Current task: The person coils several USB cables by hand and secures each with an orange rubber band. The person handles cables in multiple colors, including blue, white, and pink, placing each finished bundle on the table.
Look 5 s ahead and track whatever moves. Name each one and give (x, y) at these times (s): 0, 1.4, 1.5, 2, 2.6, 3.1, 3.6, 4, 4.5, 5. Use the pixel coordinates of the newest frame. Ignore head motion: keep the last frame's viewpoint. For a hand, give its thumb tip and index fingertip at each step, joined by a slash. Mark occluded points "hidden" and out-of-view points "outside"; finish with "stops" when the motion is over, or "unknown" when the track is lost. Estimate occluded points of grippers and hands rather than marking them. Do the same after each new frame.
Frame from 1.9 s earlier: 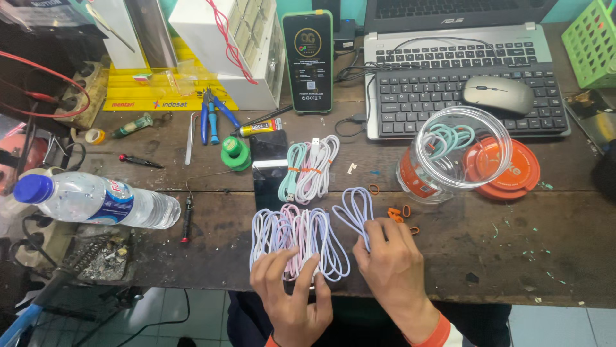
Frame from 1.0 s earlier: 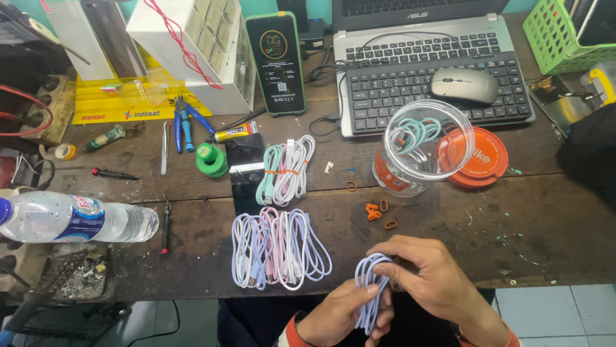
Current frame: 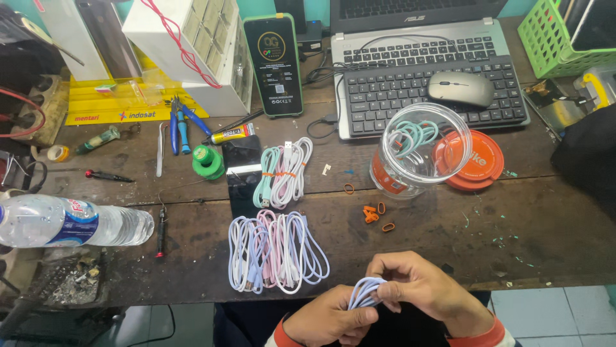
light blue USB cable: (364, 295) (349, 296) (339, 291) (343, 272) (345, 273) (328, 278) (311, 263) (312, 252) (269, 288) (323, 330)
orange rubber band: (388, 227) (388, 227) (390, 226) (359, 271) (362, 279) (365, 285) hidden hidden hidden hidden
orange rubber band: (381, 208) (381, 208) (381, 208) (381, 208) (381, 208) (381, 208) (381, 208) (374, 196) (394, 238) (368, 284)
left hand: (377, 314)/(390, 316) (354, 294)/(353, 312) (343, 288)/(346, 306) (351, 273)/(362, 256) (349, 277)/(359, 277) (336, 281)/(341, 294) (319, 264)/(325, 276) (317, 252)/(329, 273) (277, 308)/(291, 321) (332, 338)/(329, 341)
right hand: (376, 291)/(377, 293) (384, 250)/(380, 240) (400, 231)/(398, 223) (363, 270)/(363, 276) (361, 273)/(362, 281) (381, 277)/(383, 288) (368, 291)/(362, 299) (377, 208)/(374, 198) (394, 240)/(399, 245) (343, 338)/(343, 342)

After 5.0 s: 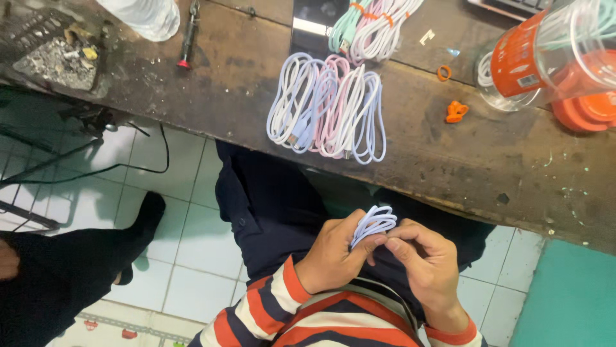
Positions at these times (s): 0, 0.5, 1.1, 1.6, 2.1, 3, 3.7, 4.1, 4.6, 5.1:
light blue USB cable: (372, 227) (379, 196) (415, 165) (436, 169) (442, 162) (450, 125) (440, 126) (453, 131) (459, 147) (462, 145)
orange rubber band: (465, 196) (414, 234) (446, 141) (452, 163) (450, 159) (449, 128) (434, 131) (451, 138) (459, 151) (467, 144)
left hand: (383, 237)/(374, 239) (392, 216)/(381, 227) (433, 172)/(415, 192) (433, 187)/(428, 195) (443, 168)/(438, 171) (444, 137)/(445, 136) (426, 132)/(439, 135) (446, 132)/(437, 143) (455, 143)/(450, 152) (466, 149)/(462, 148)
right hand: (388, 240)/(385, 244) (442, 244)/(435, 255) (450, 152)/(445, 132) (452, 174)/(449, 157) (452, 166)/(454, 154) (468, 158)/(498, 108) (454, 153)/(484, 131) (522, 142)/(493, 109) (483, 128)/(476, 133) (493, 130)/(484, 130)

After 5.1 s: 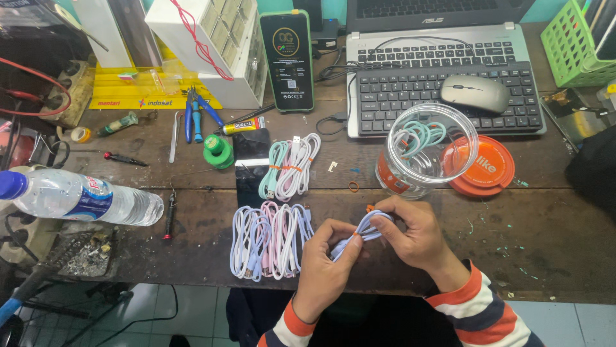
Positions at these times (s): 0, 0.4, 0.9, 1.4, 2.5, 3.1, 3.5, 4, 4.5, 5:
light blue USB cable: (358, 234) (364, 236) (353, 235) (357, 232) (325, 188) (324, 161) (322, 170) stops
light blue USB cable: (304, 226) (304, 226) (304, 226) (304, 226) (304, 226) (304, 226) (304, 226) (304, 226) (312, 229) (343, 232)
orange rubber band: (357, 234) (364, 236) (348, 237) (353, 236) (324, 199) (323, 180) (322, 169) stops
left hand: (360, 238)/(360, 237) (371, 247)/(362, 234) (351, 243)/(352, 239) (359, 246)/(351, 234) (324, 204)/(317, 203) (319, 175)/(307, 165) (309, 277)/(311, 266) (306, 270)/(302, 273) (295, 217)/(296, 209) (354, 232)/(356, 227)
right hand: (373, 218)/(372, 218) (376, 215)/(377, 216) (363, 237)/(357, 214) (366, 228)/(358, 207) (376, 203)/(373, 196) (377, 199)/(374, 200) (373, 203)/(371, 204) (373, 204)/(371, 205) (356, 240)/(350, 206) (359, 234)/(351, 220)

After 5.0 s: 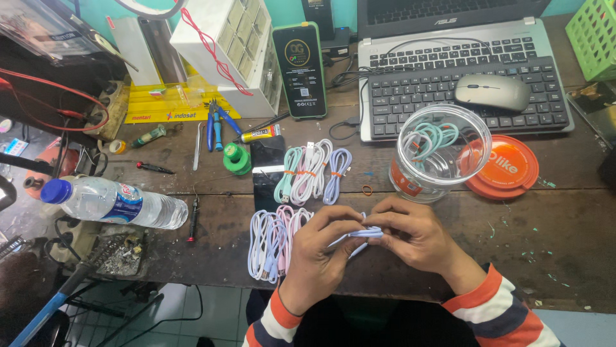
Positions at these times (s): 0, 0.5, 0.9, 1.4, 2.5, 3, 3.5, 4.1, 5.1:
light blue USB cable: (356, 236) (378, 217) (367, 223) (366, 230) (360, 225) (331, 222) (335, 224) (335, 224) (335, 218)
left hand: (364, 235)/(365, 230) (351, 267)/(340, 242) (348, 257)/(340, 233) (346, 240)/(337, 212) (344, 215)/(358, 222) (317, 213)/(325, 207) (342, 216)/(329, 210) (336, 214)/(331, 209) (355, 218)/(347, 216)
right hand: (371, 237)/(363, 223) (384, 216)/(384, 212) (372, 226)/(374, 221) (376, 231)/(380, 233) (373, 226)/(369, 199) (363, 242)/(362, 224) (367, 240)/(378, 241) (363, 240)/(362, 224) (361, 247)/(356, 231)

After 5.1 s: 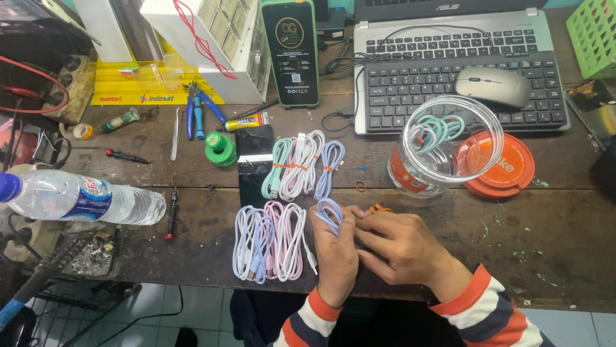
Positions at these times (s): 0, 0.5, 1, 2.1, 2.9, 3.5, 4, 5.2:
light blue USB cable: (331, 220) (356, 271) (362, 242) (361, 241) (362, 263) (358, 249) (339, 226) (331, 221)
left hand: (349, 217)/(341, 214) (363, 288)/(353, 286) (355, 257)/(347, 263) (362, 255)/(356, 256) (365, 255)/(376, 269) (365, 247)/(371, 256) (342, 225)/(353, 227) (336, 224)/(346, 218)
right hand: (356, 249)/(351, 232) (370, 265)/(349, 243) (369, 231)/(360, 225) (367, 226)/(356, 221) (370, 232)/(369, 236) (377, 224)/(359, 208) (373, 207)/(369, 200) (352, 203)/(352, 206)

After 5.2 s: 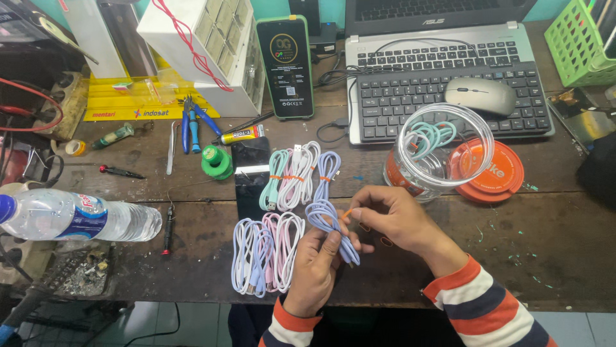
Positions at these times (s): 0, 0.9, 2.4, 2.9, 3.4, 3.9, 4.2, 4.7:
light blue USB cable: (332, 229) (328, 236) (328, 229) (333, 222) (349, 210) (323, 225) (327, 224) (327, 222)
orange rubber band: (345, 216) (355, 229) (334, 230) (334, 225) (330, 226) stops
left hand: (337, 232)/(348, 226) (334, 239)/(344, 242) (333, 230)/(338, 242) (336, 223)/(337, 218) (339, 241)/(347, 226) (329, 235)/(327, 219) (332, 236)/(330, 219) (334, 234)/(329, 214)
right hand: (353, 211)/(353, 214) (361, 229)/(337, 220) (349, 236)/(350, 221) (343, 233)/(341, 233) (340, 238)/(336, 240) (340, 233)/(342, 229) (341, 230)/(335, 228) (349, 227)/(337, 222)

